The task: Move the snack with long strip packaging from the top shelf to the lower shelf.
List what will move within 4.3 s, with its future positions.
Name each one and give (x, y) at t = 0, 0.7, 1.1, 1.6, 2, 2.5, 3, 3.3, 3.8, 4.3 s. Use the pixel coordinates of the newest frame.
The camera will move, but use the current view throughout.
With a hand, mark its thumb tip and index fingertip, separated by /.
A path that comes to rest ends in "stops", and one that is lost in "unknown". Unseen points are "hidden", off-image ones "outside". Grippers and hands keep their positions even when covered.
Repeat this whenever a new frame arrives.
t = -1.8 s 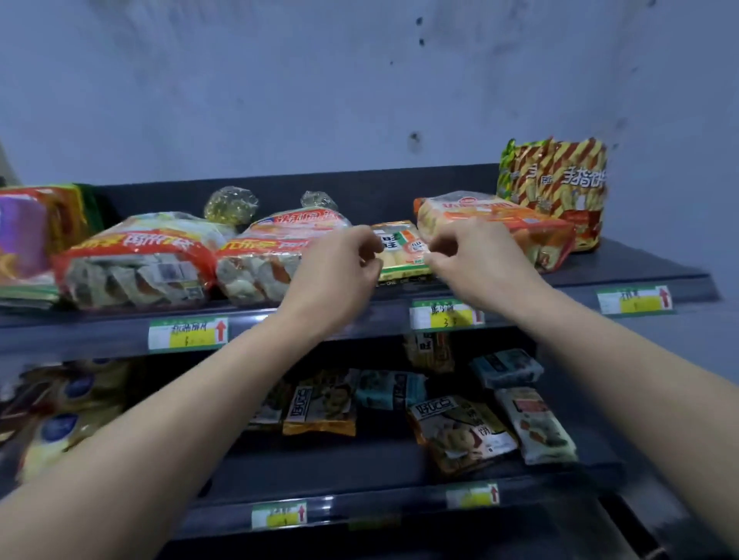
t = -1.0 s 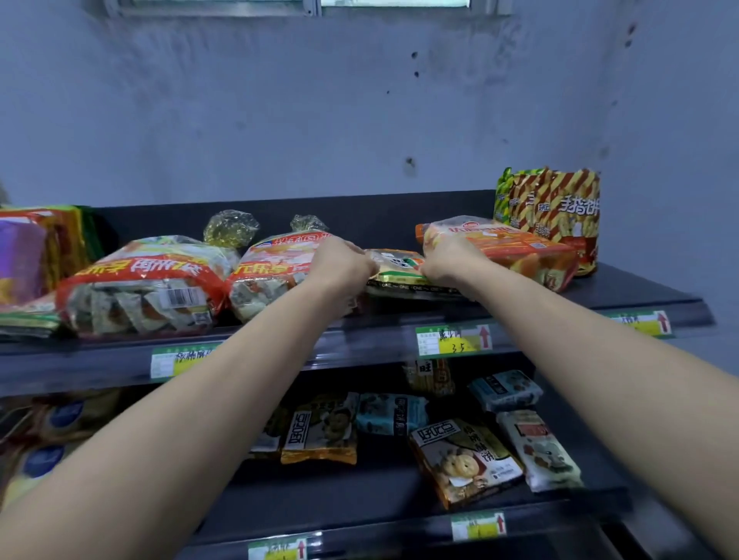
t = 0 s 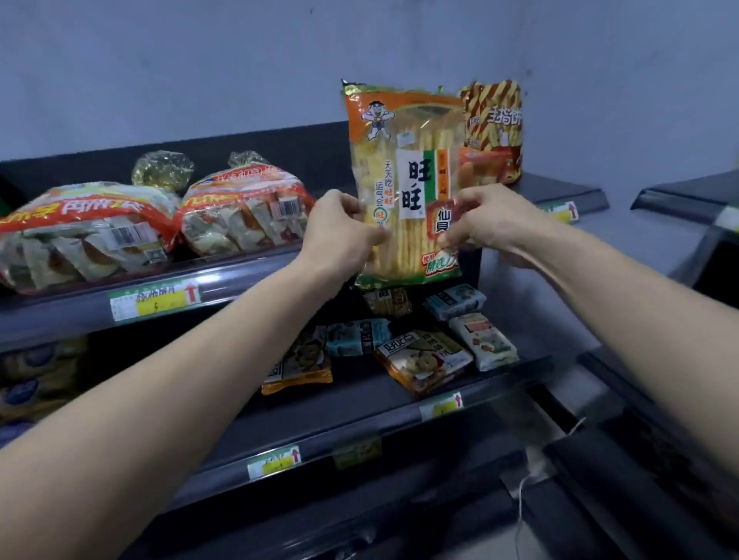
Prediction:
Want Want rice cracker strip pack: (404, 185) (440, 347) (415, 292) (406, 290) (403, 296) (404, 299) (401, 300) (408, 294) (389, 301) (390, 302)
light blue koala biscuit pack: (356, 337) (356, 337) (356, 337) (356, 337) (356, 337) (356, 337) (358, 329) (378, 328) (352, 373) (352, 373)
left hand: (389, 225)/(367, 208) (422, 372)/(414, 375) (403, 306)/(400, 305) (391, 302)/(392, 306) (389, 302)/(386, 304) (391, 309)/(381, 304) (387, 327)/(383, 319) (376, 301)/(375, 304) (354, 323)/(347, 322) (379, 308)/(371, 319)
right hand: (440, 248)/(438, 227) (477, 377)/(474, 364) (442, 301)/(441, 301) (424, 298)/(425, 304) (423, 302)/(424, 310) (425, 304)/(422, 310) (430, 300)/(421, 305) (432, 297)/(425, 304) (413, 303)/(408, 309) (413, 306)/(412, 314)

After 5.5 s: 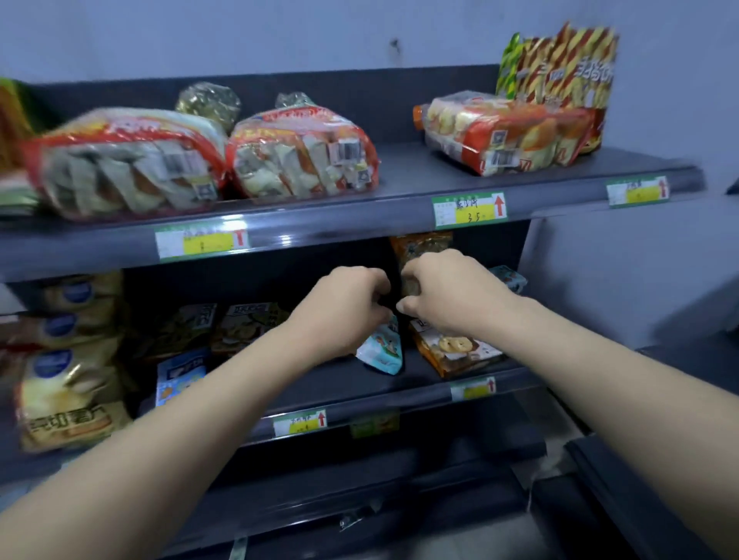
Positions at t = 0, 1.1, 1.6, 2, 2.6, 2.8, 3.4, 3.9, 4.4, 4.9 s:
Want Want rice cracker strip pack: hidden outside outside outside outside outside (359, 304) (480, 362) (439, 278) (435, 265)
left hand: (388, 304)/(393, 283) outside outside outside outside outside (347, 385)/(326, 329) (460, 391)/(446, 396) (431, 302)/(422, 310) (424, 281)/(419, 283)
right hand: (392, 297)/(402, 277) outside outside outside outside outside (409, 367)/(426, 349) (513, 401)/(520, 389) (472, 296)/(470, 296) (461, 272)/(453, 271)

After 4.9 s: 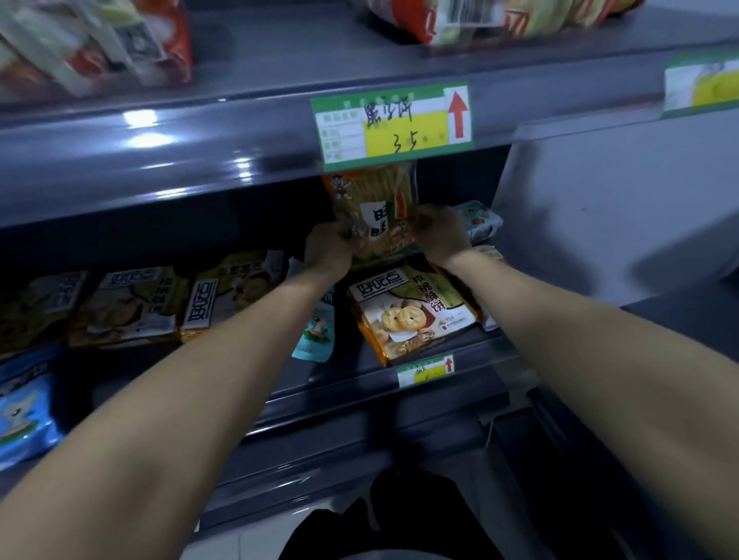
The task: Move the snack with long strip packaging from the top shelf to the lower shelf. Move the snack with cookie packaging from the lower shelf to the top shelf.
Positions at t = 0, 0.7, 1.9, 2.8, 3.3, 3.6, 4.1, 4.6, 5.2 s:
Want Want rice cracker strip pack: (375, 214) (383, 226) (376, 234) stops
walnut cookie pack: (411, 311) (411, 311) (408, 316) (383, 313) (341, 383) (194, 463) hidden hidden hidden
left hand: (363, 237)/(358, 238) (374, 250)/(365, 256) (374, 311)/(367, 317) (343, 322)/(331, 330) (273, 436)/(262, 464) outside unknown
right hand: (414, 221)/(405, 218) (417, 252)/(412, 254) (440, 293)/(445, 299) (430, 306)/(433, 311) (402, 368)/(410, 343) (275, 452)/(311, 382) unknown

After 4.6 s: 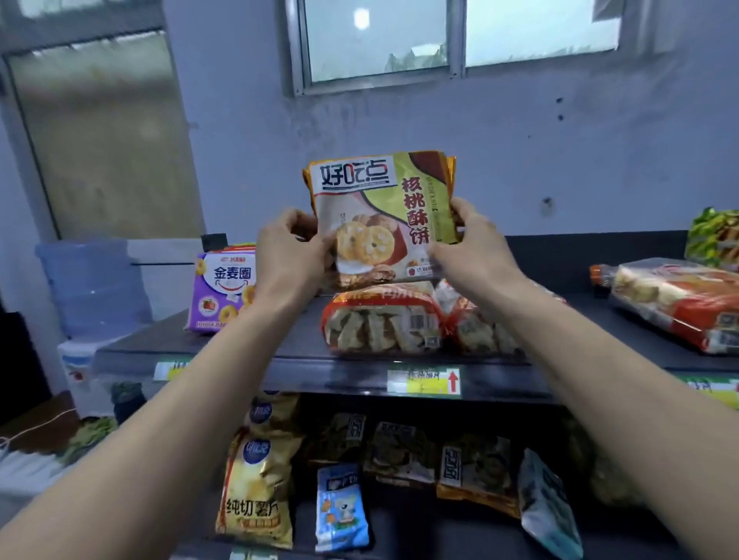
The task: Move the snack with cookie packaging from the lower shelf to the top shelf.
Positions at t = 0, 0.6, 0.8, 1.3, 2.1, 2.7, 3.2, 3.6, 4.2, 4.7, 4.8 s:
walnut cookie pack: (381, 219) (305, 209) (299, 227) (383, 239) (402, 259) (411, 266) (396, 274) stops
left hand: (336, 225)/(328, 231) (256, 219)/(263, 209) (254, 232)/(260, 223) (349, 250)/(351, 244) (368, 270)/(369, 265) (375, 272)/(380, 271) (385, 263)/(389, 258) (386, 316)/(390, 312) (413, 477)/(417, 475) (471, 511)/(473, 519) (470, 516)/(472, 523)
right hand: (430, 241)/(430, 204) (328, 239)/(330, 216) (317, 252)/(319, 234) (403, 253)/(406, 234) (427, 271)/(428, 269) (436, 267)/(437, 272) (426, 250)/(423, 250) (399, 301)/(404, 299) (446, 480)/(449, 464) (507, 514)/(506, 488) (506, 517)/(505, 491)

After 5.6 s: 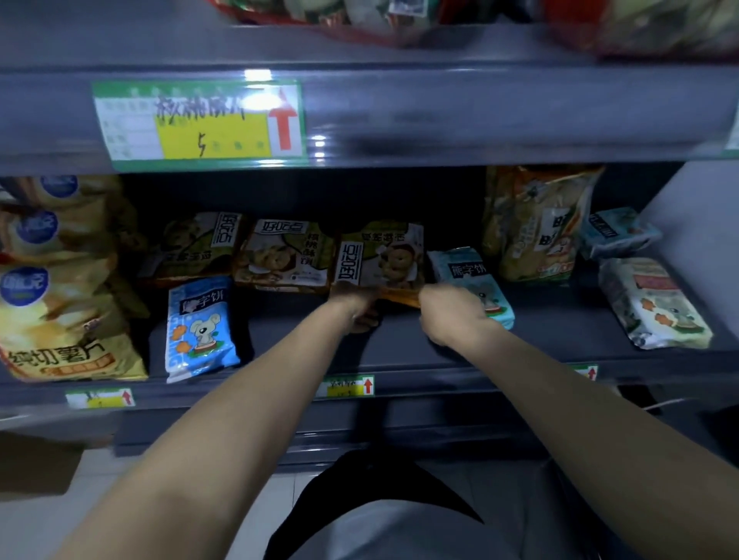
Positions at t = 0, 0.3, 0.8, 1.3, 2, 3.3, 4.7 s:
walnut cookie pack: (380, 261) (380, 261) (373, 299) (368, 310) (353, 326) hidden outside
left hand: (382, 288)/(375, 302) (384, 282)/(392, 291) (363, 322)/(361, 328) (355, 329)/(347, 336) (296, 348)/(296, 364) unknown
right hand: (435, 309)/(430, 301) (424, 298)/(422, 285) (420, 282)/(417, 276) (394, 287)/(406, 265) (410, 330)/(416, 300) unknown

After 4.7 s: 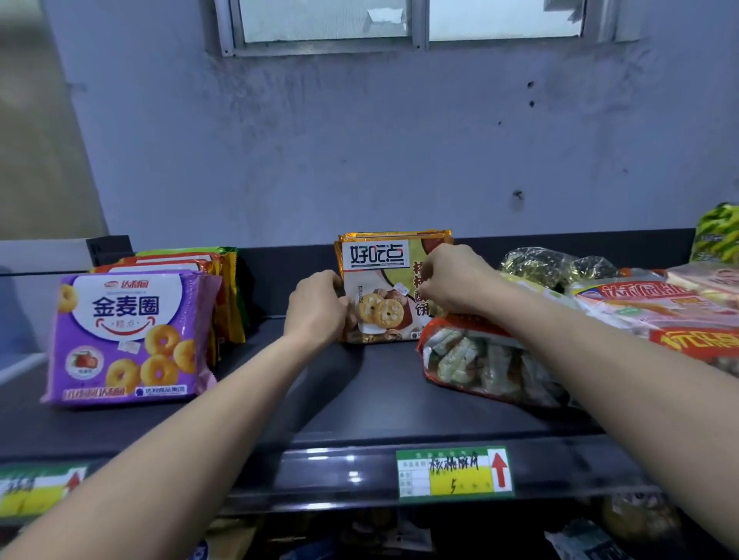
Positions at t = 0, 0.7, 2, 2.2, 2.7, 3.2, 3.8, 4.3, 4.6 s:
walnut cookie pack: (393, 289) (381, 374) stops
walnut cookie pack: (387, 533) (387, 533) (392, 518) (391, 516) (415, 538) (436, 551) outside outside (399, 491)
left hand: (346, 296)/(343, 288) outside (358, 540)/(354, 519) (353, 535)/(350, 524) (371, 533)/(355, 540) (394, 539)/(379, 551) outside outside outside/(263, 551)
right hand: (431, 285)/(429, 288) outside outside/(438, 554) outside/(432, 554) (468, 545)/(471, 528) outside outside outside outside/(514, 496)

